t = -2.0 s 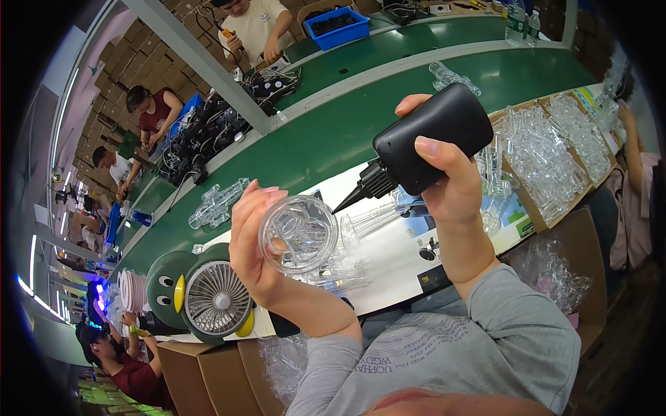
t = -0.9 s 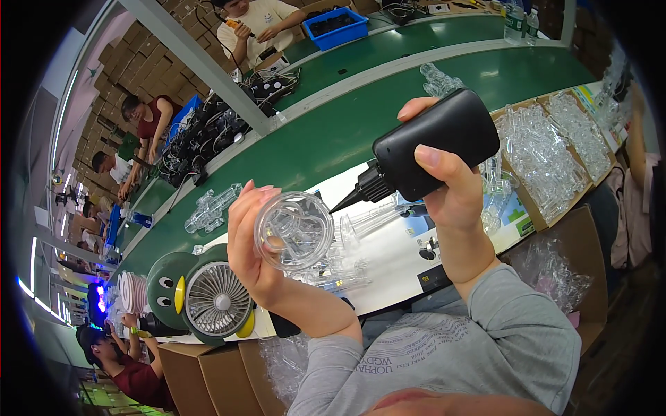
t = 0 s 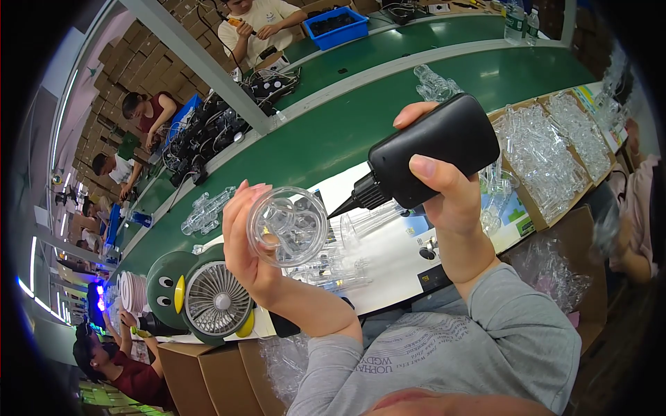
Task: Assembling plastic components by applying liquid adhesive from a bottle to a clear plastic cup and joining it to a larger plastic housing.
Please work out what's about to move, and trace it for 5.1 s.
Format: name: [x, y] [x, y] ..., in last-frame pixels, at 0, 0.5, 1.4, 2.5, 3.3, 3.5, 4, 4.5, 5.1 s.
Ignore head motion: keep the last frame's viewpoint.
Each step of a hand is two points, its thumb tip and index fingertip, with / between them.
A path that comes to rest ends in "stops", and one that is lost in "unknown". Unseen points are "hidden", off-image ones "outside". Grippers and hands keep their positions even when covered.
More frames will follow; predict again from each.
black glue bottle: [429, 153] [429, 158] [404, 123] [427, 155] stops
clear plastic cup: [288, 227] [287, 223] [234, 196] [328, 164] [420, 86] [417, 85] [355, 86] [299, 214] [338, 216]
large clear plastic housing: [436, 85] [436, 85] [436, 85] [436, 85] [408, 96] [406, 97] [313, 88] [231, 184] [209, 270]
left hand: [278, 236]/[260, 193] [277, 230]/[258, 192] [234, 207]/[211, 187] [324, 175]/[299, 151] [282, 179]/[262, 152] [280, 184]/[261, 156] [264, 168]/[239, 147] [199, 205]/[210, 189] [169, 312]/[156, 267]
right hand: [414, 164]/[410, 113] [415, 172]/[409, 122] [381, 130]/[388, 96] [373, 203]/[354, 147] [406, 88]/[407, 88] [398, 82]/[399, 84] [345, 93]/[338, 82] [316, 223]/[291, 196] [356, 242]/[331, 183]

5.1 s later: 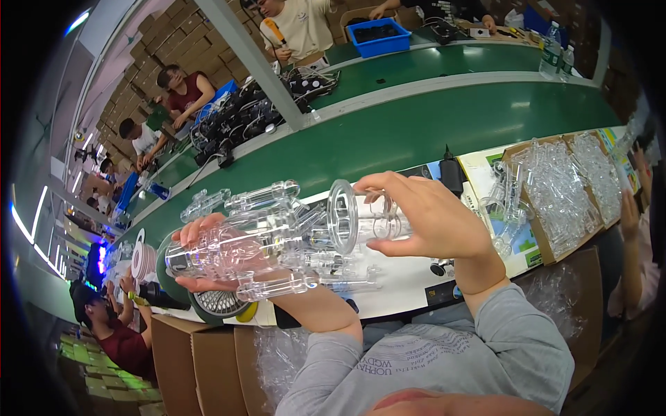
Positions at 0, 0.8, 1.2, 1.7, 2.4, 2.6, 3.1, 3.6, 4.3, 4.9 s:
clear plastic cup: [364, 217] [357, 242] [358, 243] [352, 252] [327, 270] [332, 260] hidden hidden hidden [416, 109]
large clear plastic housing: [241, 245] [258, 256] [258, 258] [255, 269] [254, 310] [256, 293] [277, 307] [300, 280] [272, 268] [360, 122]
left hand: [180, 283]/[174, 237] [189, 303]/[173, 246] [190, 307]/[173, 248] [191, 329]/[169, 264] [212, 389]/[154, 333] [205, 360]/[158, 301] [214, 319]/[208, 267] [281, 231]/[304, 172] [214, 266]/[215, 199] [177, 298]/[172, 294]
right hand: [377, 245]/[363, 186] [372, 262]/[351, 217] [372, 264]/[350, 218] [365, 270]/[338, 226] [342, 282]/[319, 256] [345, 263]/[328, 237] [336, 276]/[322, 257] [326, 282]/[319, 262] [351, 244]/[337, 226] [407, 116]/[395, 101]

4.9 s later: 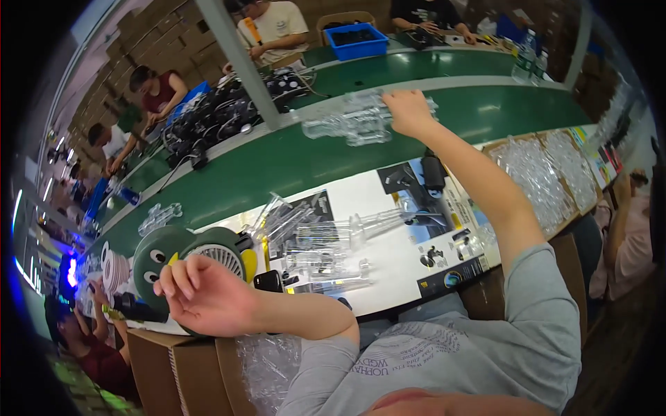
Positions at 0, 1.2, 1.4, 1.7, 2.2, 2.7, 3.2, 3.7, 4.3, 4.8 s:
black glue bottle: [433, 173] [433, 173] [433, 173] [433, 173] [434, 174] [435, 175] [436, 176] [420, 117] [481, 149] [480, 169]
clear plastic cup: [408, 108] [354, 139] stops
large clear plastic housing: [351, 120] [304, 153] stops
clear plastic cup: [374, 224] [374, 224] [374, 224] [383, 220] [376, 167] [339, 159] [288, 181] [285, 170] [306, 180] [318, 195]
left hand: [167, 300]/[160, 295] [186, 280]/[176, 278] [191, 262]/[181, 258] [209, 241]/[203, 236] [302, 172]/[298, 149] [343, 169]/[329, 148] [285, 177]/[276, 158] [296, 162]/[283, 144] [340, 182]/[310, 148] [351, 191]/[319, 155]
right hand: [397, 115]/[386, 101] [389, 207]/[369, 180] [405, 234]/[379, 210] [405, 222]/[387, 205] [392, 190]/[385, 154] [400, 165]/[395, 137] [442, 171]/[428, 169] [416, 136]/[416, 102] [473, 149]/[465, 113] [473, 183]/[458, 135]

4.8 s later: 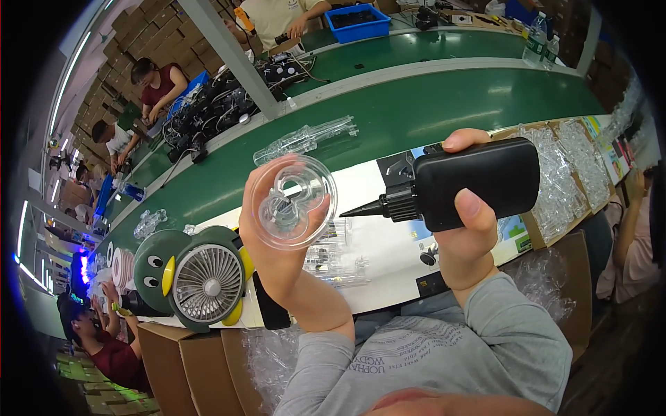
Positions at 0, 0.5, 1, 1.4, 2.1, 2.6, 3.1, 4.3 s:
black glue bottle: [468, 186] [464, 193] [466, 203] [469, 210] [457, 185] [456, 188] [459, 183] [466, 172]
clear plastic cup: [295, 203] [295, 205] [306, 219] [302, 221] [291, 210] [291, 213] [290, 218] [295, 222]
left hand: [327, 198]/[289, 161] [328, 201]/[290, 162] [343, 239]/[315, 186] [338, 247]/[318, 192] [327, 210]/[287, 171] [324, 210]/[283, 171] [320, 212]/[279, 171] [330, 217]/[291, 178]
right hand: [461, 200]/[447, 135] [449, 209]/[438, 141] [452, 244]/[435, 173] [463, 255]/[454, 180] [454, 202]/[436, 137] [447, 207]/[430, 141] [453, 200]/[438, 136] [463, 184]/[450, 125]

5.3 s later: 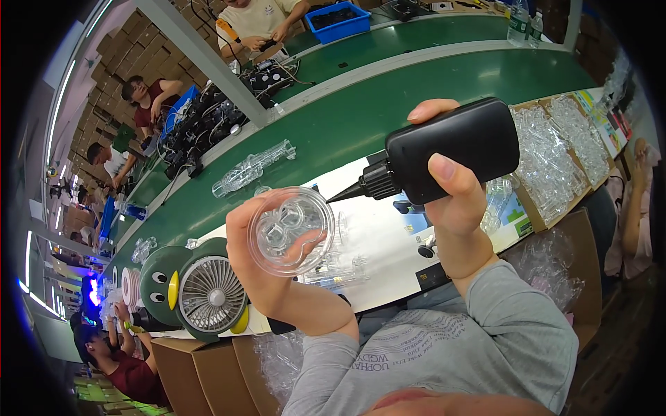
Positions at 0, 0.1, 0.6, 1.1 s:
left hand: [325, 233]/[275, 195] [320, 236]/[274, 197] [315, 233]/[275, 194] [315, 243]/[260, 198]

